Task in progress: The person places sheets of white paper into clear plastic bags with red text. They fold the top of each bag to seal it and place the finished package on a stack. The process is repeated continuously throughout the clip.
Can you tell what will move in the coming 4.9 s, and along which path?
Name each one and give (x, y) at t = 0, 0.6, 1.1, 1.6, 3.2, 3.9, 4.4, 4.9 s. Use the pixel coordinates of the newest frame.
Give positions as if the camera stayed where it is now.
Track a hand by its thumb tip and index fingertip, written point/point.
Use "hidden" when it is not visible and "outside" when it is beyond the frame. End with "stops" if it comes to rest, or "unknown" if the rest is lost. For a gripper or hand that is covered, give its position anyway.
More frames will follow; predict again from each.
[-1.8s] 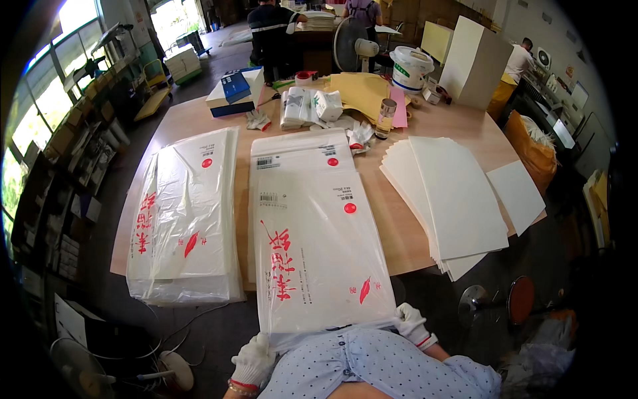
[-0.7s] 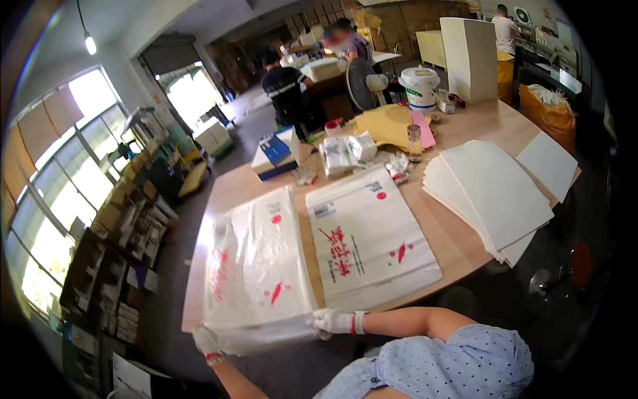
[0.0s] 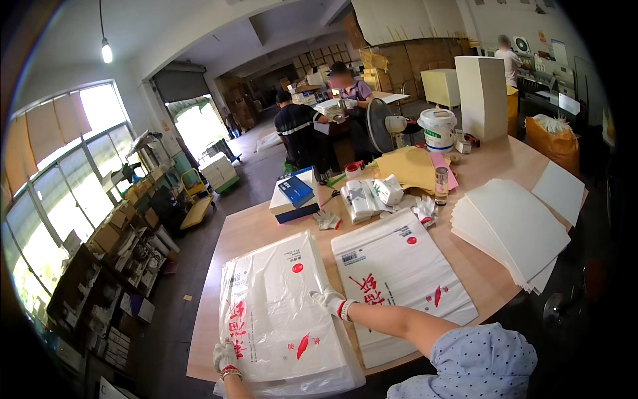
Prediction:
clear plastic bag with red text: (399, 279) (399, 279) (399, 281) (403, 264) (410, 282) (412, 282) (422, 260) (416, 286)
white paper sheets: (518, 224) (518, 224) (518, 224) (518, 224) (509, 271) (493, 266) (439, 301) (424, 311)
left hand: (226, 341)/(224, 349) (400, 378)/(400, 373) (411, 318)/(407, 318) (370, 276)/(374, 276) (488, 326)/(487, 313) (418, 243)/(419, 233) (465, 298)/(464, 282) (379, 354)/(376, 354)
right hand: (310, 293)/(318, 294) (438, 372)/(434, 368) (448, 356)/(443, 353) (442, 304)/(443, 295) (523, 309)/(516, 308) (522, 325)/(522, 323) (478, 280)/(484, 270) (479, 307)/(482, 287)

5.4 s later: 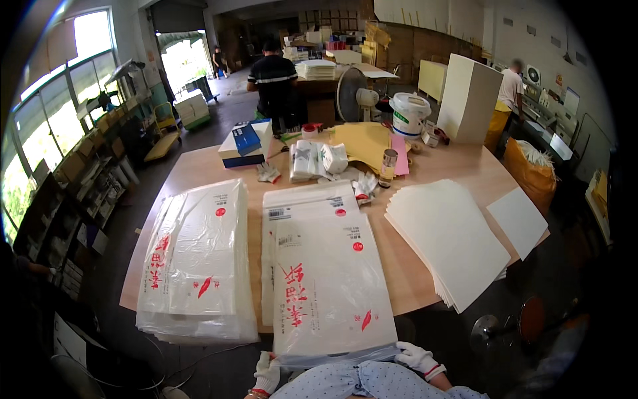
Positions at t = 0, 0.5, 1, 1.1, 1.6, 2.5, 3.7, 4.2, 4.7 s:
clear plastic bag with red text: (329, 284) (206, 247) (197, 253) stops
white paper sheets: (329, 286) (206, 247) (197, 253) stops
clear plastic bag with red text: hidden (317, 257) (317, 257) (317, 257) (322, 252) (337, 255) (316, 255) (320, 253) (346, 222)
white paper sheets: (454, 239) (454, 239) (454, 239) (454, 239) (454, 239) (454, 239) (411, 287) (424, 254) (371, 278)
left hand: (276, 360)/(275, 359) (137, 319)/(141, 315) (267, 352)/(265, 350) (305, 338)/(302, 334) (324, 289)/(321, 288) (291, 251)/(286, 232) (389, 330)/(393, 308) (325, 225)/(333, 213) (404, 286)/(406, 264)
right hand: (398, 350)/(397, 341) (282, 302)/(276, 300) (310, 337)/(308, 336) (344, 334)/(342, 334) (330, 307)/(324, 306) (390, 304)/(388, 293) (405, 312)/(406, 306) (431, 331)/(428, 328) (385, 284)/(387, 272)

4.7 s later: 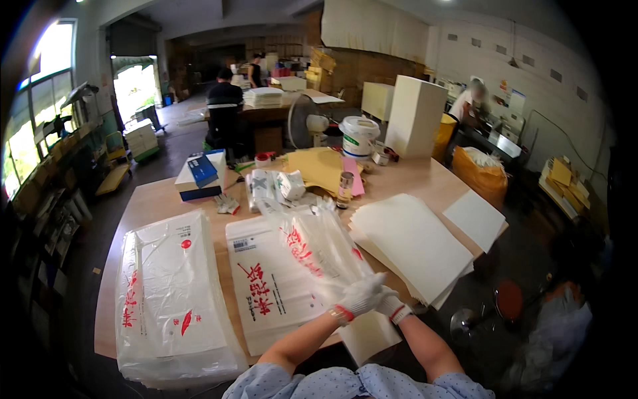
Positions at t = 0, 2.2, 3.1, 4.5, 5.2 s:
clear plastic bag with red text: (319, 244) (177, 290) (168, 290) stops
white paper sheets: (349, 294) (177, 290) (168, 290) stops
clear plastic bag with red text: (274, 284) (274, 284) (299, 271) stops
white paper sheets: (414, 242) (414, 242) (414, 242) (416, 269) (398, 294)
left hand: (387, 295)/(384, 275) (149, 366)/(154, 356) (282, 288)/(284, 292) (379, 304)/(385, 301) (321, 286)/(305, 263)
right hand: (365, 297)/(365, 286) (252, 368)/(245, 367) (304, 304)/(303, 306) (400, 321)/(399, 316) (406, 325)/(404, 318)

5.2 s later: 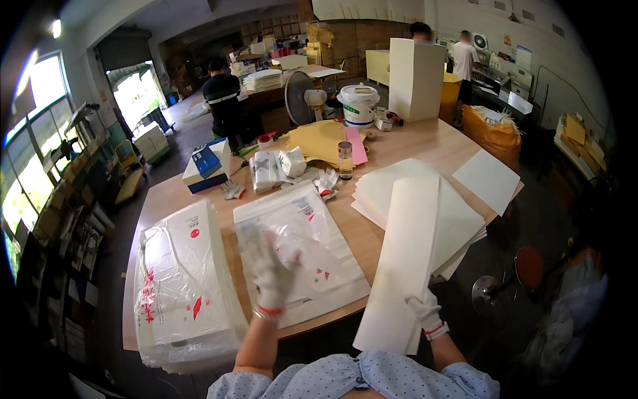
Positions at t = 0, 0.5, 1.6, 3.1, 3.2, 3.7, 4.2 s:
clear plastic bag with red text: (299, 254) (298, 248) (317, 276) (182, 279) stops
white paper sheets: (401, 264) (350, 277) (322, 295) (182, 279) stops
clear plastic bag with red text: hidden hidden hidden (293, 259) (293, 259) (296, 251) (301, 248)
left hand: (309, 262)/(290, 239) (292, 227)/(297, 220) (280, 346)/(276, 341) (278, 359)/(277, 356) (307, 329)/(303, 326) (306, 286)/(302, 291) (287, 244)/(288, 236)
right hand: (409, 297)/(407, 290) (395, 315)/(395, 314) (390, 304)/(393, 284) (320, 336)/(318, 337) (353, 327)/(351, 327) (316, 293)/(312, 295) (289, 280)/(290, 266)

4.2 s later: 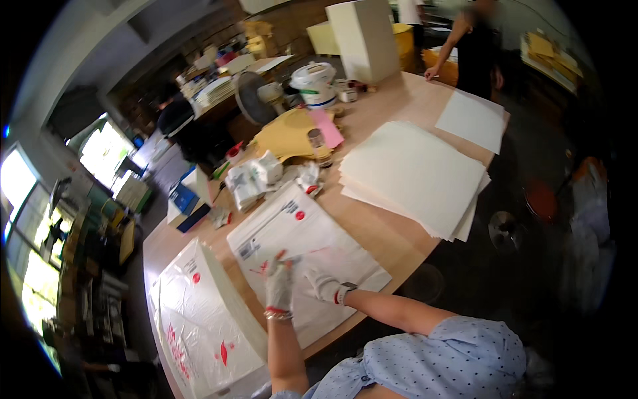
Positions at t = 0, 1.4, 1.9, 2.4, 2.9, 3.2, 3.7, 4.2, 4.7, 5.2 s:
clear plastic bag with red text: (304, 259) (308, 268) (307, 269) (294, 248) (295, 251) (307, 253) (326, 284) (321, 284) (217, 314) (202, 327)
white paper sheets: (416, 177) (411, 241) (395, 224) (359, 268) (353, 287) (353, 299) (342, 302) (321, 285) (217, 315) (202, 327)
left hand: (287, 263)/(286, 253) (425, 309)/(416, 281) (272, 231)/(281, 222) (367, 271)/(359, 251) (320, 291)/(317, 278) (275, 311)/(281, 307) (323, 369)/(320, 372) (322, 376)/(322, 376) outside (297, 383)/(298, 378)
right hand: (304, 294)/(300, 280) (435, 264)/(426, 261) (437, 292)/(434, 285) (375, 263)/(378, 246) (358, 219)/(362, 220) (376, 237)/(375, 238) (415, 279)/(407, 279) (420, 299)/(424, 301) (311, 330)/(302, 327) (345, 351)/(343, 351)

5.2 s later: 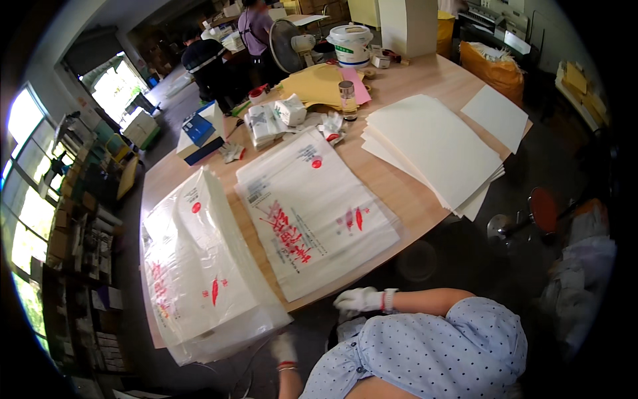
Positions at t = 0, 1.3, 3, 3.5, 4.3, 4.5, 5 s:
clear plastic bag with red text: (317, 214) (328, 196) (310, 204) (312, 194) (307, 176) (311, 197) (344, 238)
white paper sheets: (436, 150) (436, 150) (429, 204) (375, 219) (350, 236) (346, 259) (346, 239)
left hand: (281, 334)/(282, 329) (292, 201)/(279, 184) (278, 185)/(253, 170) (304, 173)/(306, 164) (319, 224)/(316, 216) (283, 258)/(282, 251) (326, 331)/(323, 321)
right hand: (339, 305)/(336, 306) (331, 242)/(327, 234) (438, 243)/(437, 234) (417, 246)/(414, 241) (384, 178)/(386, 172) (387, 220)/(385, 198) (426, 278)/(423, 255)

